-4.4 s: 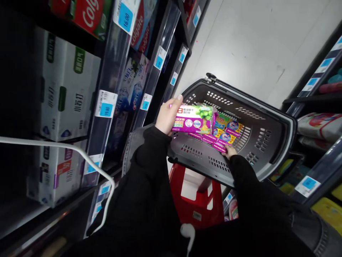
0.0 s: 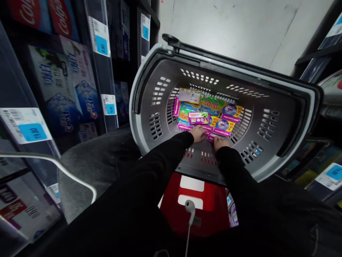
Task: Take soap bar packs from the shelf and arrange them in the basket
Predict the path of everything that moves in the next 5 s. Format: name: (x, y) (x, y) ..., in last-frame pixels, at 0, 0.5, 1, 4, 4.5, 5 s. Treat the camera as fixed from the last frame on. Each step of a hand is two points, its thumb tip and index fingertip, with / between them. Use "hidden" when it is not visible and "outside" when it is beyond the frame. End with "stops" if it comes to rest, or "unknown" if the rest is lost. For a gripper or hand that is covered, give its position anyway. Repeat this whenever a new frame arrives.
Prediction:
magenta soap pack: (215, 137) (217, 136) (221, 138) (222, 138) stops
left hand: (204, 137)/(208, 133) (214, 137)/(214, 135) (215, 139)/(215, 138) (218, 142)/(220, 136) (222, 141)/(221, 138) (223, 142)/(221, 137)
right hand: (218, 141)/(217, 138) (220, 140)/(218, 136) (225, 144)/(230, 139) unknown

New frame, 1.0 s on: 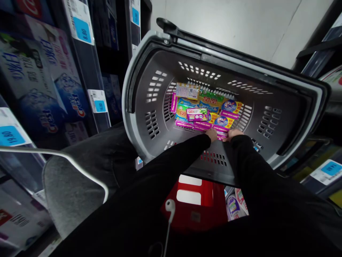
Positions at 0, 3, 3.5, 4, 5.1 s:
left hand: (214, 136)/(214, 135) (216, 139)/(218, 133) (220, 138)/(219, 135) (221, 139)/(219, 134) (212, 136)/(209, 133)

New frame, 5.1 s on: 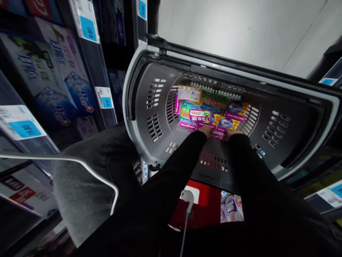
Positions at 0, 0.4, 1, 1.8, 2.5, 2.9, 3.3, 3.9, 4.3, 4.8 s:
magenta soap pack: (219, 133) (222, 134) (221, 134) (220, 135) (207, 129) stops
left hand: (214, 137)/(212, 133) (221, 138)/(214, 134) (220, 138)/(214, 132) (218, 135)/(218, 132) (195, 129)/(193, 130) (198, 129)/(195, 130) (203, 131)/(201, 131) (192, 126)/(191, 129) (191, 127)/(189, 129) (201, 124)/(202, 108)

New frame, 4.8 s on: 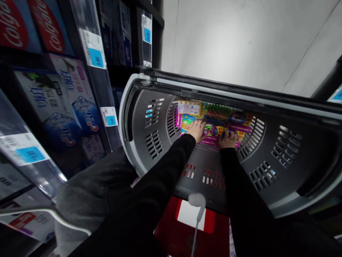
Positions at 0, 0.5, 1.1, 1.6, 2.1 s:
magenta and white soap pack with green fruit picture: (203, 129) (207, 130) (225, 125) (195, 106) (196, 103)
yellow soap pack with white label: (190, 108) (190, 108) (189, 105) (193, 132) (194, 131)
left hand: (205, 136)/(206, 120) (207, 140)/(205, 124) (199, 117)/(195, 99) (191, 134)/(195, 123) unknown
right hand: (220, 134)/(225, 131) (224, 133)/(228, 131) (231, 132)/(237, 124) (206, 112)/(209, 103) (202, 106)/(208, 107)

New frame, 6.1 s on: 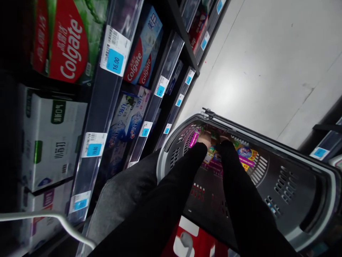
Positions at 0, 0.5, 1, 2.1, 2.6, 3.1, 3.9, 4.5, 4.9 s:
grey plastic shopping basket: (243, 178) (243, 178) (243, 178) (230, 183) (247, 179) (250, 184) (243, 174) (248, 175) (256, 169)
magenta and white soap pack with green fruit picture: (213, 134) (213, 135) (212, 136) (207, 166) stops
yellow soap pack with white label: (208, 156) (208, 156) (208, 156) (208, 156) (208, 156) (208, 156) (208, 156) (235, 166) (250, 162)
left hand: (209, 140)/(209, 135) (207, 138)/(209, 134) (203, 142)/(205, 134) (170, 172)/(169, 172) unknown

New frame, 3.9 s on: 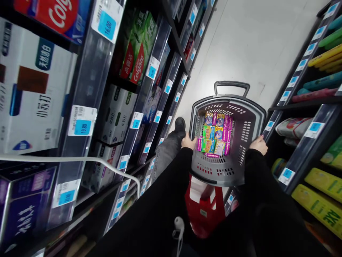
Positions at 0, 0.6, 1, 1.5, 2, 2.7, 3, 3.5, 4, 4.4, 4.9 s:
grey plastic shopping basket: (224, 139) (227, 138) (231, 132) (234, 129) (230, 127) (228, 126) (228, 128) (230, 129) (232, 133) (230, 132) (229, 132)
yellow soap pack with white label: (220, 148) (221, 145) (229, 137) (230, 123) (227, 121) stops
right hand: (262, 135)/(258, 139) (213, 147)/(228, 143) (223, 141)/(236, 135) (225, 125)/(237, 119) (223, 148)/(229, 144) (211, 141)/(211, 138) (201, 137)/(200, 136) (202, 142)/(202, 138) (206, 137)/(207, 133) stops

